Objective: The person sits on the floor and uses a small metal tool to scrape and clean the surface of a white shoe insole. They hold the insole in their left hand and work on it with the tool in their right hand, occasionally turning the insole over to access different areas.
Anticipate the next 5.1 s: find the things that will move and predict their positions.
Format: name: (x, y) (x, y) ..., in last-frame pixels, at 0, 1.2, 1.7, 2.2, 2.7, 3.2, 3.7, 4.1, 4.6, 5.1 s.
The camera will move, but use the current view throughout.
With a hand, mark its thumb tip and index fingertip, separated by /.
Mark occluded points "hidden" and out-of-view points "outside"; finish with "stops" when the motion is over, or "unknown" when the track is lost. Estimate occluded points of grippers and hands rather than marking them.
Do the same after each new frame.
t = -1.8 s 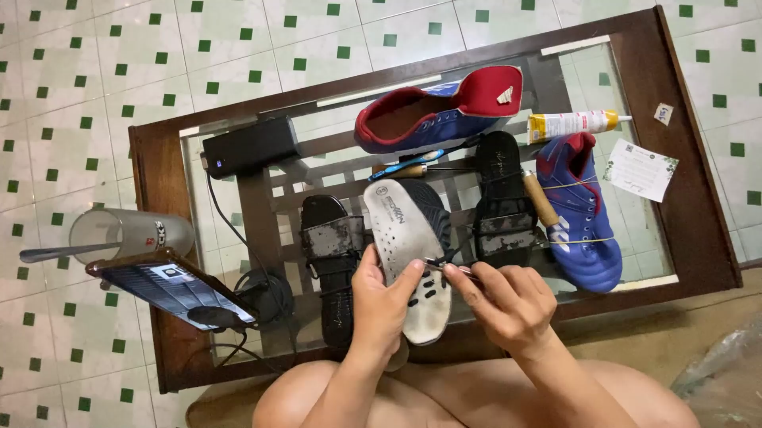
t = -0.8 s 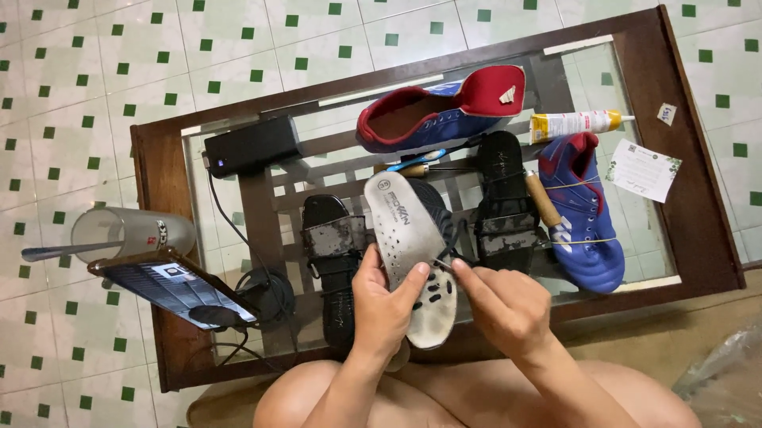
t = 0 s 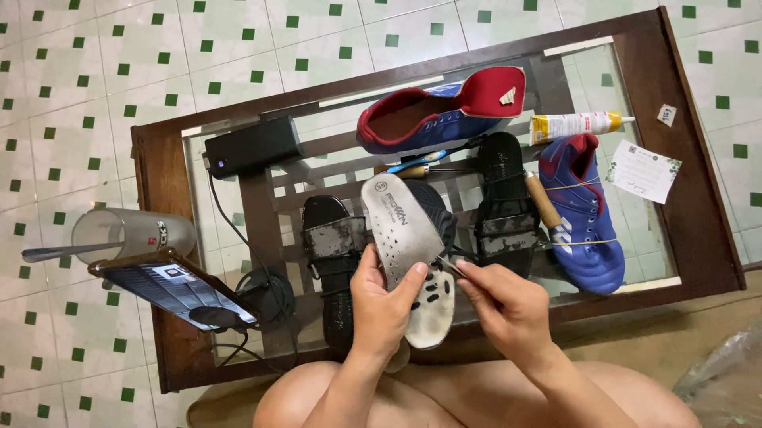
black shoelace: (460, 251) (462, 251) (461, 250) (461, 248) (460, 246) (461, 239) stops
right hand: (461, 287)/(458, 264) (472, 276)/(464, 269) (468, 280)/(460, 273) (464, 288)/(463, 265) (464, 288)/(463, 267) (464, 291)/(462, 270) (467, 288)/(455, 278) (467, 286)/(457, 275) (468, 287)/(456, 283) (468, 286)/(459, 296)

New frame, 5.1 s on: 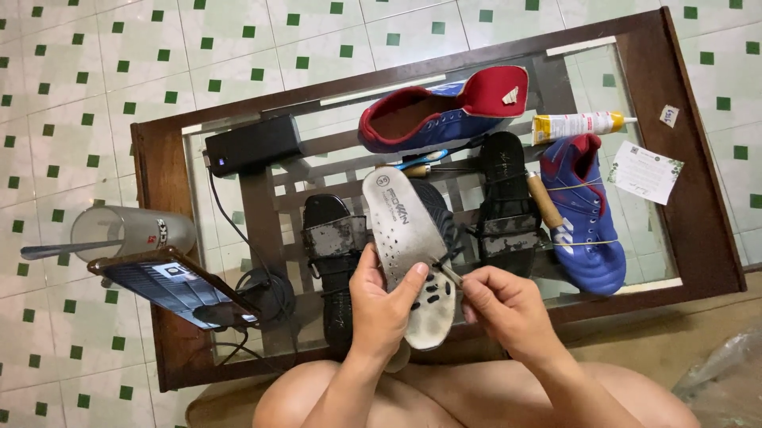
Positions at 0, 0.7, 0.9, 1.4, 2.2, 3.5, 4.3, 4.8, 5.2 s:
small metal tweezers: (456, 278) (456, 279) (455, 275) (454, 273) (457, 273) (480, 262) (463, 280) (452, 280) (453, 278)
black shoelace: (460, 238) (459, 241) (459, 237) (458, 238) (460, 243) (465, 254) (452, 239) (455, 240) (462, 239)
left hand: (420, 271)/(408, 243) (422, 271)/(410, 243) (421, 271)/(409, 243) (419, 270)/(407, 240) (422, 272)/(410, 244) (425, 276)/(424, 250) (419, 275)/(414, 248) stops
right hand: (469, 286)/(460, 295) (468, 286)/(477, 280) (468, 289)/(463, 288) (469, 288)/(464, 293) (472, 292)/(472, 281) (505, 278)/(496, 258) (507, 296)/(478, 277) (491, 291)/(468, 274) (489, 287)/(469, 269)

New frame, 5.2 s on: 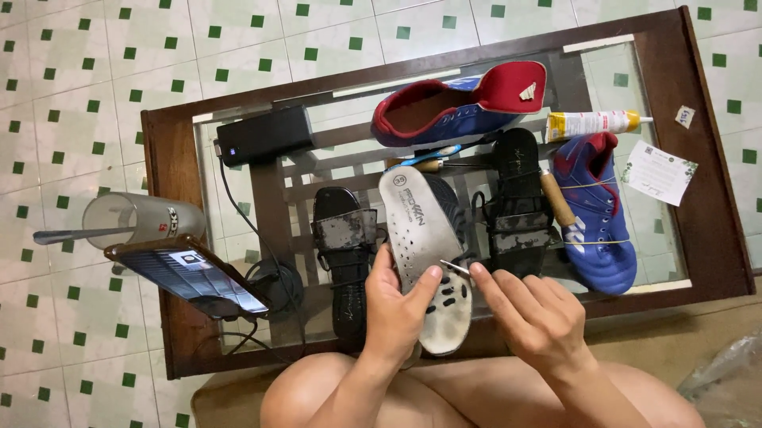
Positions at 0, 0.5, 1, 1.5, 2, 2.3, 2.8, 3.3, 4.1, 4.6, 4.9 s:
black shoelace: (472, 231) (470, 230) (470, 229) (470, 226) (472, 222) (463, 221) (465, 225) (479, 234) (469, 218) stops
right hand: (498, 280)/(479, 261) (490, 288)/(478, 275) (482, 292)/(476, 268) (479, 291)/(474, 267) (480, 292)/(478, 268) (481, 292)/(477, 269) (499, 278)/(481, 277) (497, 278)/(482, 272) (480, 287)/(467, 273) (482, 287)/(469, 272) (489, 279)/(473, 273)

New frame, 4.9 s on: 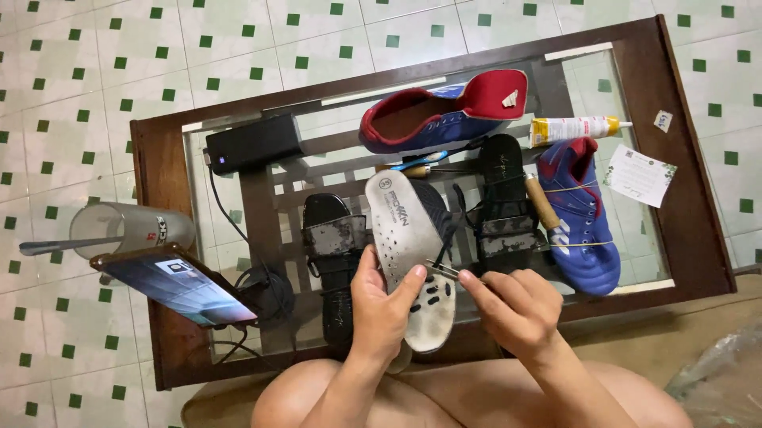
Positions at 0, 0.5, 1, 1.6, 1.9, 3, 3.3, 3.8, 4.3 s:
black shoelace: (457, 220) (456, 218) (456, 216) (458, 219) (453, 212) (449, 204) (445, 198) (453, 205) (457, 210)

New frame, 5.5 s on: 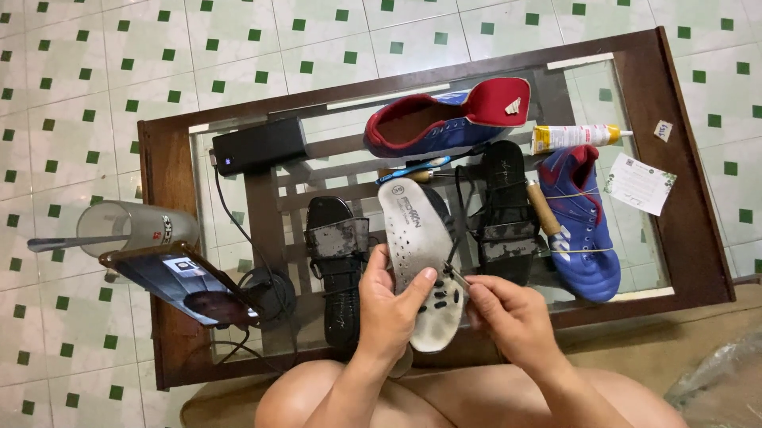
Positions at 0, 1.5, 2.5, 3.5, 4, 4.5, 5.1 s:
black shoelace: (461, 214) (447, 210) (436, 213) (420, 213) (436, 213) (427, 213) (419, 215)
right hand: (476, 294)/(461, 287) (476, 283)/(467, 270) (471, 289)/(472, 272) (480, 282)/(473, 275) (471, 295)/(458, 284) (479, 285)/(478, 275) (484, 292)/(479, 274)

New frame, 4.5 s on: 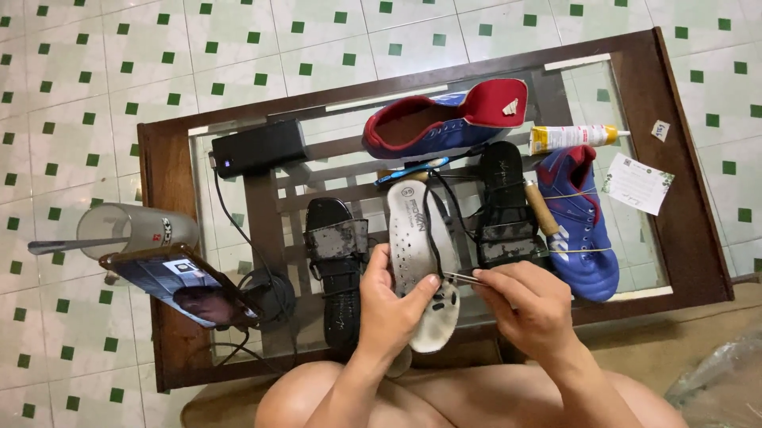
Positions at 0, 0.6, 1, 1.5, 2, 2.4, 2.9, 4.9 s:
white shoe insole: (423, 263) (420, 261) (420, 261) (426, 261) (429, 263) (420, 254) (410, 258) (411, 253)
small metal tweezers: (467, 279) (469, 282) (463, 279) (460, 285) (462, 282) (447, 273) (439, 256) hidden
black shoelace: (427, 212) (419, 214) (418, 214) (446, 208) (449, 208) (442, 216) (433, 243) (622, 314)
left hand: (431, 282)/(415, 252) (430, 280)/(414, 255) (430, 282)/(417, 255) (438, 286)/(427, 253) (439, 284)/(429, 250) (426, 272)/(415, 241) (414, 275)/(407, 243) (411, 266)/(406, 242)
right hand: (480, 284)/(479, 274) (485, 290)/(479, 273) (501, 287)/(478, 271) (479, 299)/(475, 288) (482, 295)/(473, 288) (465, 286)/(457, 278) (451, 267)/(441, 272) (657, 268)/(664, 300)

